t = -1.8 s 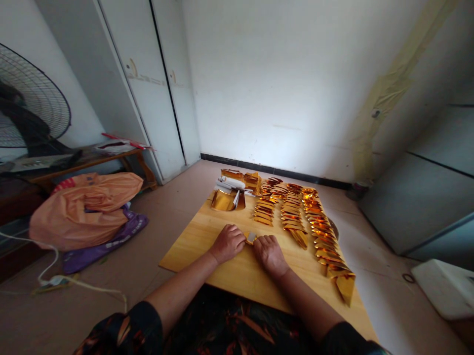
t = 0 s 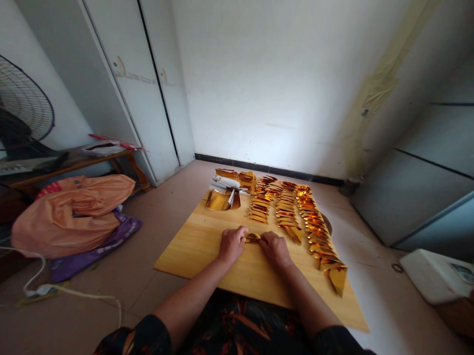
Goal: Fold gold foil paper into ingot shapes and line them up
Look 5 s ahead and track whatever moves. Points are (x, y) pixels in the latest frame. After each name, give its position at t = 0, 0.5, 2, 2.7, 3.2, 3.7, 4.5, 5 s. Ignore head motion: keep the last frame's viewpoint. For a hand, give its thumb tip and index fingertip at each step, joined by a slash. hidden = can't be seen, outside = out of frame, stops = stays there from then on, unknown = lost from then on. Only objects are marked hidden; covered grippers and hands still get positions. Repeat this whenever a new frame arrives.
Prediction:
left hand: (242, 239)/(248, 233) (241, 239)/(247, 230) (244, 243)/(251, 239) (244, 242)/(250, 239) (245, 244)/(250, 238) (242, 241)/(251, 232) (247, 250)/(249, 252) (241, 245)/(245, 246)
right hand: (262, 239)/(261, 241) (260, 235)/(262, 239) (262, 236)/(261, 238) (261, 240)/(263, 238) (259, 239)/(261, 237) (262, 242)/(260, 238) (260, 248)/(257, 249) (260, 245)/(260, 249)

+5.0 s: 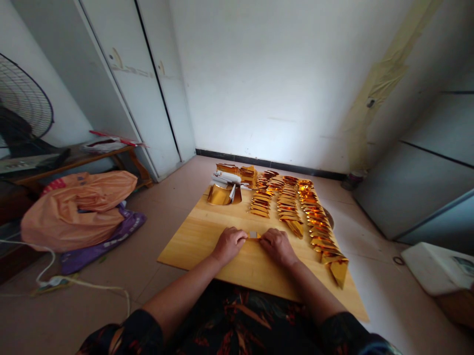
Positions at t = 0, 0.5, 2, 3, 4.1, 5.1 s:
left hand: (242, 239)/(246, 240) (240, 236)/(246, 233) (238, 235)/(245, 220) (242, 241)/(250, 240) stops

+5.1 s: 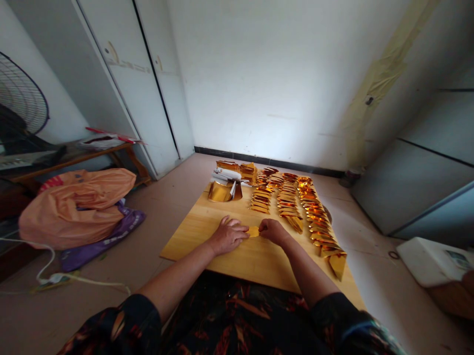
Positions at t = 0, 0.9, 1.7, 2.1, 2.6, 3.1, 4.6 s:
left hand: (241, 239)/(251, 238) (245, 236)/(251, 236) (240, 238)/(246, 237) (236, 238)/(242, 238) (236, 239)/(242, 240) (235, 239)/(239, 240) (245, 223)/(253, 218)
right hand: (265, 233)/(260, 232) (272, 231)/(266, 230) (258, 232)/(256, 231) (243, 234)/(254, 227) (246, 234)/(255, 226) (265, 234)/(264, 233) (256, 228)/(256, 229)

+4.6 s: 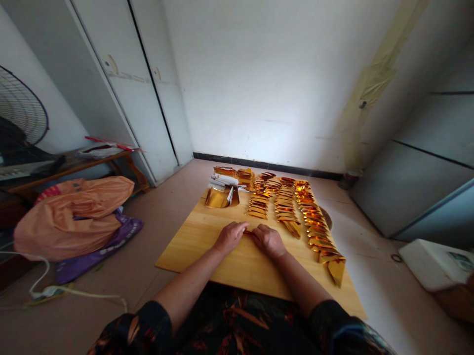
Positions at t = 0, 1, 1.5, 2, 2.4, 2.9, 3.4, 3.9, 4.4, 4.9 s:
folded gold foil ingot: (249, 232) (250, 230) (248, 230) (248, 230) (248, 229) (248, 230) (248, 230) (250, 229) (260, 221) (275, 200)
left hand: (242, 229)/(250, 224) (253, 225)/(249, 223) (249, 234)/(250, 222) (249, 238)/(251, 221) (249, 236)/(251, 223) (250, 235)/(252, 227) (250, 235)/(252, 227) (251, 233)/(254, 225) (257, 231)/(251, 212) (255, 232)/(256, 225)
right hand: (253, 234)/(254, 236) (256, 230)/(252, 232) (255, 233)/(251, 235) (256, 232)/(254, 236) (255, 233)/(253, 234) (254, 232)/(254, 231) (255, 232)/(255, 235) (259, 230)/(257, 232) (272, 219)/(271, 224) (283, 199)/(283, 204)

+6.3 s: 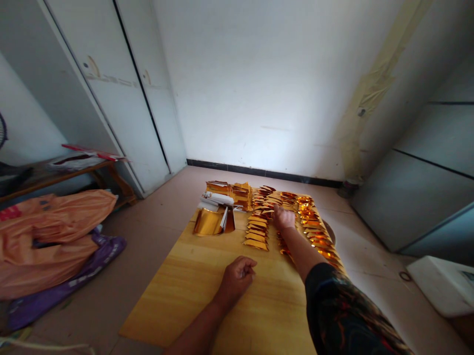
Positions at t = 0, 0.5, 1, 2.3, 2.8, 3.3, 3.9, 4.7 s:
gold foil sheet with white back: hidden (208, 222) (209, 223) (212, 222) (215, 218) (212, 220) (253, 253) (254, 289)
left hand: (254, 275)/(255, 267) (245, 263)/(247, 258) (221, 235)/(221, 226) (221, 230)/(220, 231) (219, 225)/(219, 232) (211, 232)/(217, 229) (243, 266)/(249, 263) (238, 278)/(238, 256)
right hand: (276, 212)/(276, 211) (262, 227)/(260, 228) (253, 270)/(254, 275) (253, 270)/(252, 273) (253, 270)/(253, 273) (255, 268)/(252, 270) (270, 263)/(278, 239) (264, 279)/(257, 260)

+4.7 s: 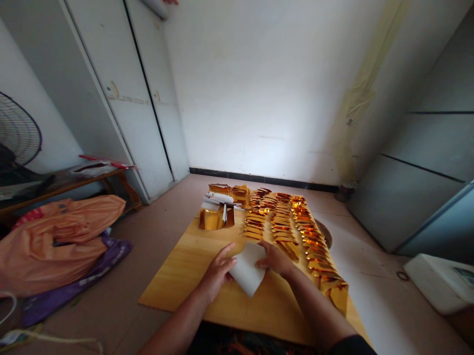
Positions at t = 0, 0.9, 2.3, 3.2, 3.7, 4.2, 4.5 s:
gold foil sheet with white back: (249, 268) (253, 268) (252, 253) stops
left hand: (236, 260)/(237, 245) (236, 274)/(248, 272) (246, 253)/(244, 238) (246, 253)/(246, 249) (246, 261)/(246, 247) (239, 262)/(245, 247) (239, 264)/(245, 247)
right hand: (259, 264)/(254, 249) (255, 262)/(254, 263) (261, 248)/(261, 249) (262, 248)/(262, 251) (252, 261)/(260, 250) (269, 260)/(264, 254) (267, 261)/(262, 247)

